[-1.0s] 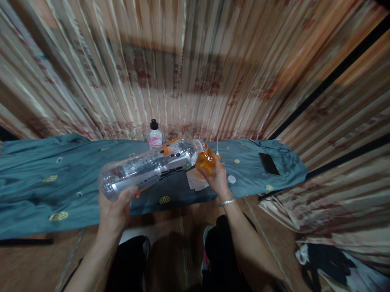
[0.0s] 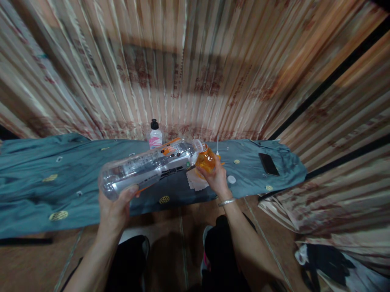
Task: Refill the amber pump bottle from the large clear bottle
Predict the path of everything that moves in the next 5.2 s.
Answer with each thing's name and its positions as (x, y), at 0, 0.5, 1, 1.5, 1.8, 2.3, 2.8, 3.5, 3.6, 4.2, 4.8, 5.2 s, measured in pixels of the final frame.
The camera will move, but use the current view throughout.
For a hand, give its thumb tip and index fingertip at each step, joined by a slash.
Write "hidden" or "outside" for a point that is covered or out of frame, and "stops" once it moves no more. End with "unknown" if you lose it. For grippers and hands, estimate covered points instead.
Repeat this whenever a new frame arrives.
left hand: (141, 183)/(123, 162) (140, 183)/(121, 163) (140, 183)/(122, 163) (140, 183)/(121, 163) (140, 183)/(121, 163) (140, 185)/(120, 162) (140, 185)/(123, 170) (140, 184)/(121, 167) (140, 184)/(122, 167) (141, 185)/(120, 166) (141, 184)/(122, 166) (140, 185)/(122, 169)

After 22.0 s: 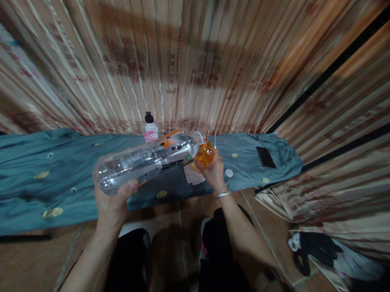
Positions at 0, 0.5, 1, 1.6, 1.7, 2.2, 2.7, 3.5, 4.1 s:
left hand: (140, 180)/(113, 162) (141, 179)/(115, 162) (141, 179)/(113, 163) (141, 180)/(115, 164) (140, 180)/(113, 163) (140, 179)/(115, 161) (141, 178)/(121, 160) (141, 173)/(124, 155) (137, 169)/(128, 166)

